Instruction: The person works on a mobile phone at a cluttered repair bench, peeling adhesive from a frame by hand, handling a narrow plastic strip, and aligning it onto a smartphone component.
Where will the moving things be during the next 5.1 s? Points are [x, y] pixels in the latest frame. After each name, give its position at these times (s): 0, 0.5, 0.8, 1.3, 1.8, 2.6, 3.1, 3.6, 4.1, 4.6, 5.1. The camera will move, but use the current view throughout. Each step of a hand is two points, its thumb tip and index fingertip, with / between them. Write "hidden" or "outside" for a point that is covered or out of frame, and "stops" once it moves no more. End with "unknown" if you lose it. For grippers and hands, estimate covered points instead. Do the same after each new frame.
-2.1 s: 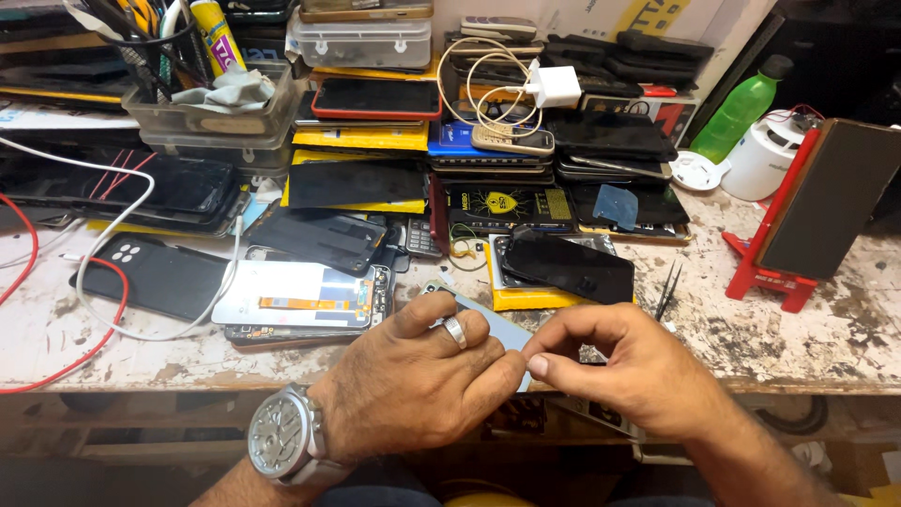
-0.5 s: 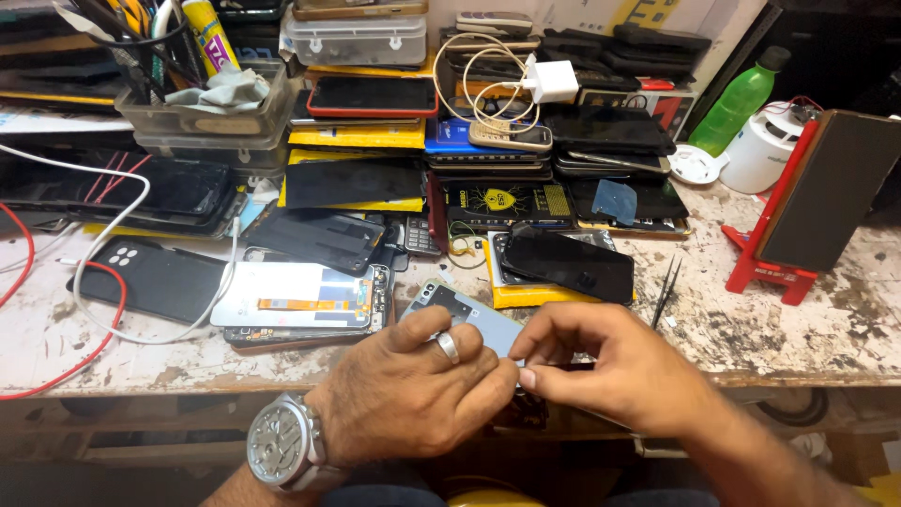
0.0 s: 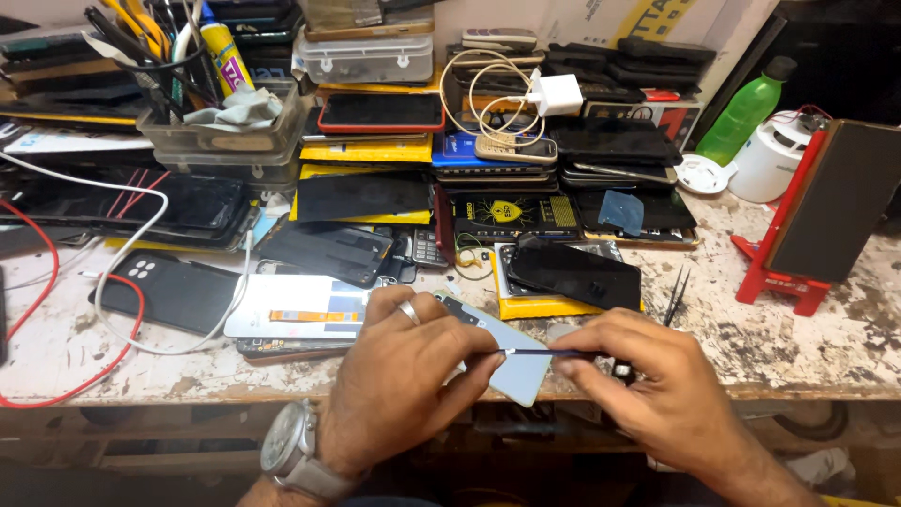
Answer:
thin black plastic phone frame: [546, 358] [547, 351] [547, 350] [540, 356] [537, 372] [533, 378] [530, 387] [531, 386] [533, 393] [531, 388] [492, 363]
left hand: [497, 369]/[489, 355] [504, 361]/[517, 346] [508, 356]/[518, 344] [506, 349]/[501, 340] [503, 343]/[492, 342] [508, 362]/[492, 358] [505, 364]/[488, 363] [502, 364]/[487, 362] [502, 358]/[490, 363] [456, 332]/[466, 309] [439, 365]/[436, 324]
right hand: [567, 368]/[559, 345] [571, 358]/[563, 338] [571, 353]/[558, 340] [562, 349]/[548, 338] [556, 353]/[547, 340] [556, 373]/[517, 347] [560, 376]/[524, 353] [557, 369]/[541, 356] [555, 366]/[549, 349] [556, 353]/[548, 345] [536, 343]/[532, 333]

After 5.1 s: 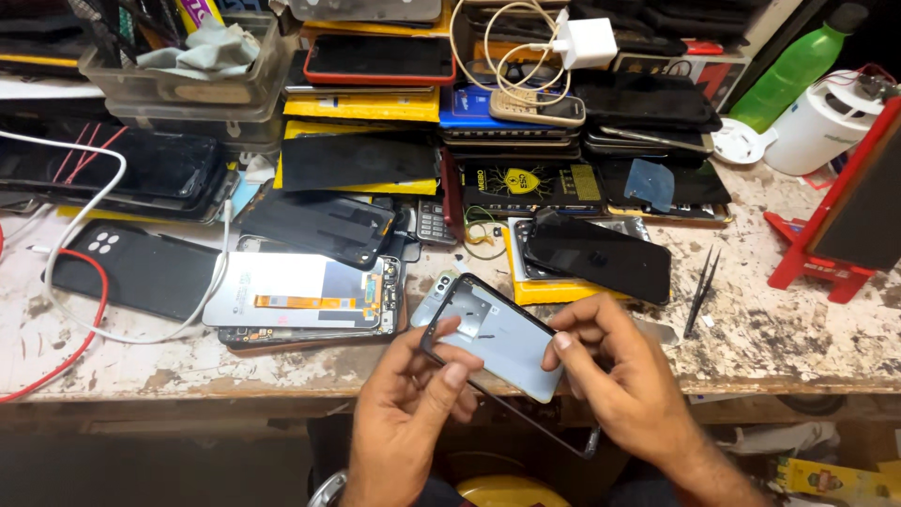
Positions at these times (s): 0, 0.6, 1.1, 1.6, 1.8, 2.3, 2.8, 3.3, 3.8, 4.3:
thin black plastic phone frame: [512, 365] [497, 355] [496, 344] [508, 342] [514, 347] [359, 267] [406, 241] [403, 215] [448, 244] [529, 310]
left hand: [454, 370]/[449, 317] [430, 347]/[437, 339] [435, 349]/[445, 345] [428, 344]/[434, 335] [431, 352]/[434, 336] [309, 330]/[315, 326] [347, 317]/[354, 297] [330, 291]/[352, 264] [401, 319]/[398, 310] [458, 356]/[446, 354]
right hand: [562, 342]/[556, 328] [565, 349]/[555, 336] [574, 339]/[566, 317] [600, 339]/[601, 326] [607, 340]/[605, 331] [503, 344]/[503, 329] [483, 344]/[487, 328] [491, 342]/[492, 330] [556, 317]/[545, 307] [556, 354]/[539, 335]

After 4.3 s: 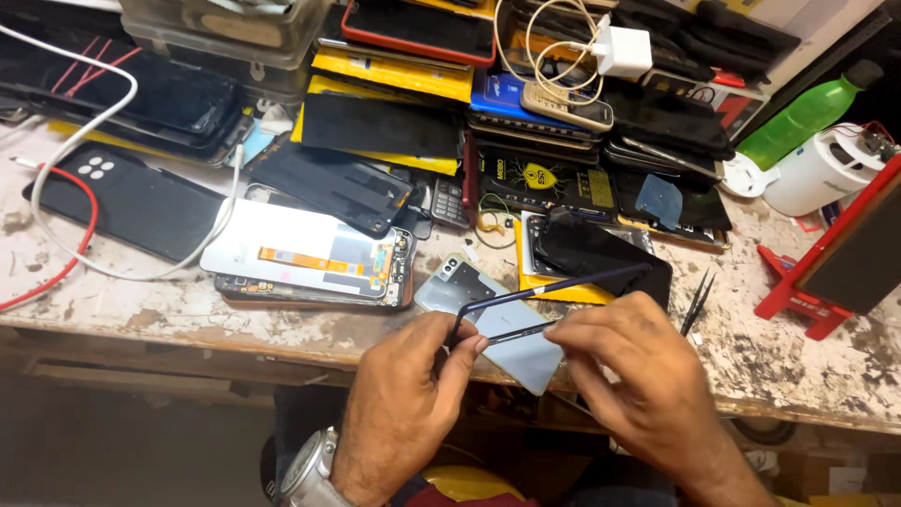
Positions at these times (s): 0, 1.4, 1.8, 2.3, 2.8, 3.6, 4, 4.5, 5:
thin black plastic phone frame: [552, 304] [547, 306] [548, 308] [544, 299] [541, 295] [533, 284] [535, 278] [531, 275] [522, 270]
left hand: [476, 341]/[462, 338] [471, 339]/[455, 340] [471, 338]/[460, 334] [470, 329]/[456, 328] [470, 326]/[458, 326] [477, 324]/[465, 332] [482, 323]/[474, 329] [486, 328]/[480, 330] [482, 321]/[477, 316]
right hand: [571, 351]/[560, 329] [524, 347]/[520, 329] [525, 354]/[509, 328] [527, 344]/[508, 325] [518, 350]/[511, 328] [511, 342]/[515, 327] [513, 340]/[512, 322] [514, 338]/[512, 319] [515, 328]/[522, 312]

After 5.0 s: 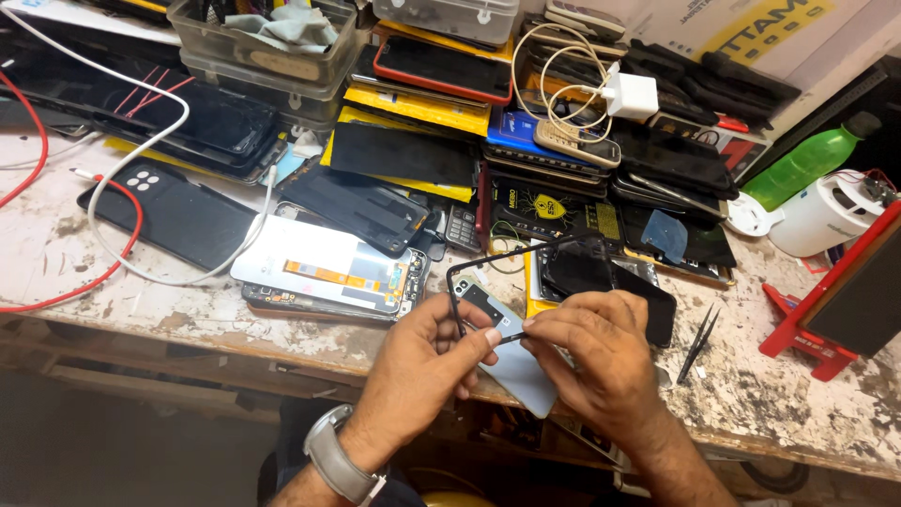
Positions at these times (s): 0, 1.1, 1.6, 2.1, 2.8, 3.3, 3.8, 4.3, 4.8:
thin black plastic phone frame: [532, 290] [544, 287] [561, 313] [553, 313] [535, 316] [511, 316] [507, 325] stops
black smartphone with exposed battery: [610, 292] [610, 292] [610, 292] [610, 292] [610, 292] [612, 296] [620, 286] [699, 271] [683, 286]
left hand: [493, 336]/[488, 332] [489, 329]/[487, 314] [499, 336]/[497, 320] [494, 344]/[491, 318] [482, 340]/[469, 301] [470, 343]/[445, 303] [468, 345]/[444, 300] [454, 345]/[423, 279] [462, 343]/[432, 270]
right hand: [524, 345]/[531, 329] [536, 336]/[540, 315] [545, 357]/[547, 341] [533, 363]/[533, 346] [557, 399]/[561, 376] [625, 331]/[636, 274] [627, 321]/[627, 276] [780, 275]/[702, 248] [743, 309]/[703, 276]

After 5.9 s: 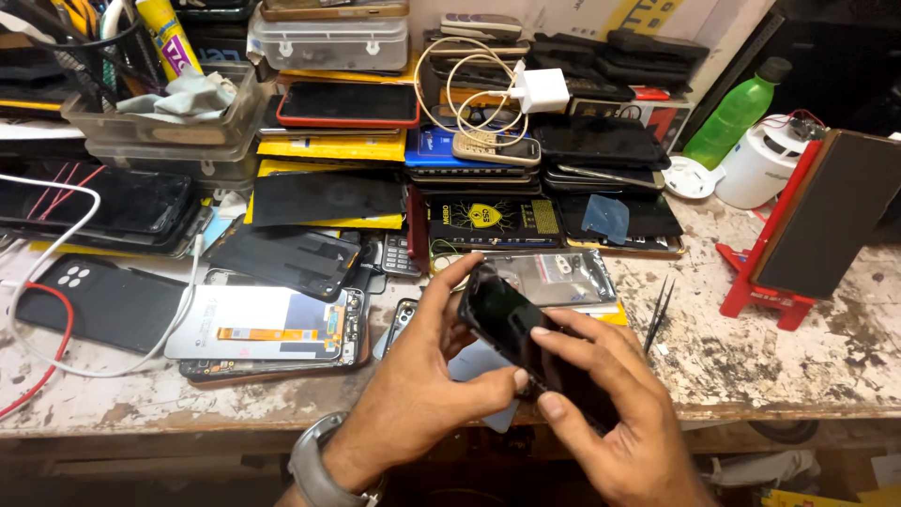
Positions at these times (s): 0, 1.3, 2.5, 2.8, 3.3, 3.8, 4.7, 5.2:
thin black plastic phone frame: [443, 342] [443, 342] [443, 342] [443, 342] [462, 349] [467, 343] [472, 305] [447, 329]
black smartphone with exposed battery: [542, 352] [524, 393] [529, 404] [640, 381] [763, 369] [765, 360] [712, 346] [710, 344]
left hand: [518, 379]/[480, 258] [489, 429]/[468, 292] [503, 444]/[473, 309] [459, 415]/[410, 294] [417, 389]/[425, 361] [420, 377]/[426, 363] [427, 339]/[423, 333] [407, 385]/[408, 361]
right hand: [547, 396]/[543, 338] [518, 446]/[523, 379] [523, 459]/[526, 394] [637, 426]/[645, 371] [764, 413]/[780, 386] [764, 392]/[772, 365] [696, 371]/[725, 350] [696, 372]/[722, 353]

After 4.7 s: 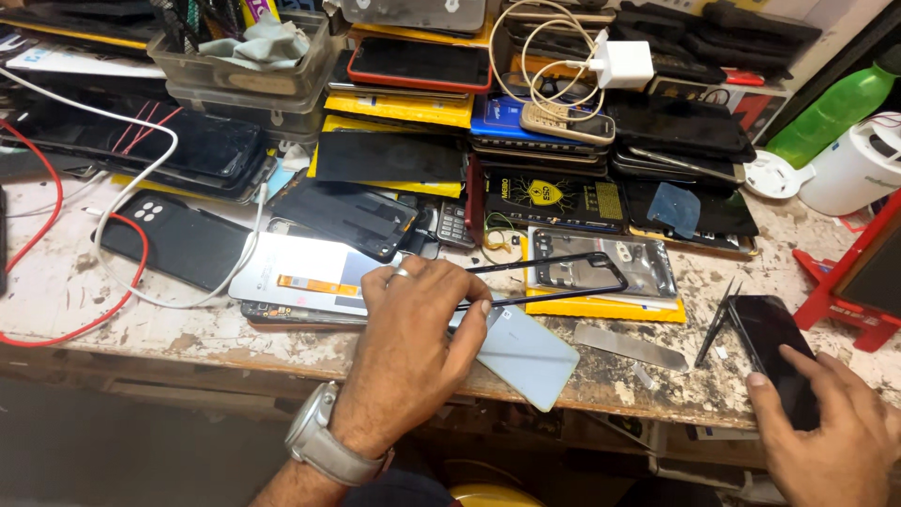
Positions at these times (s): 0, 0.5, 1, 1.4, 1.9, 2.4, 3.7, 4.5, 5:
thin black plastic phone frame: [535, 282] [502, 302] [549, 319] [560, 319] [564, 311] [559, 313] [533, 288] [536, 295] [538, 300]
left hand: [484, 310]/[480, 304] [456, 354]/[460, 330] [480, 377]/[497, 347] [477, 370]/[493, 347] [465, 323]/[440, 269] [491, 325]/[484, 344] [494, 325]/[486, 360] [501, 339]/[501, 356] [501, 340]/[502, 355]
right hand: [756, 382]/[794, 365] [756, 384]/[790, 367] [661, 373]/[668, 313] [637, 364]/[645, 312] [643, 351]/[655, 306] [626, 326]/[633, 285] [521, 348]/[529, 330] stops

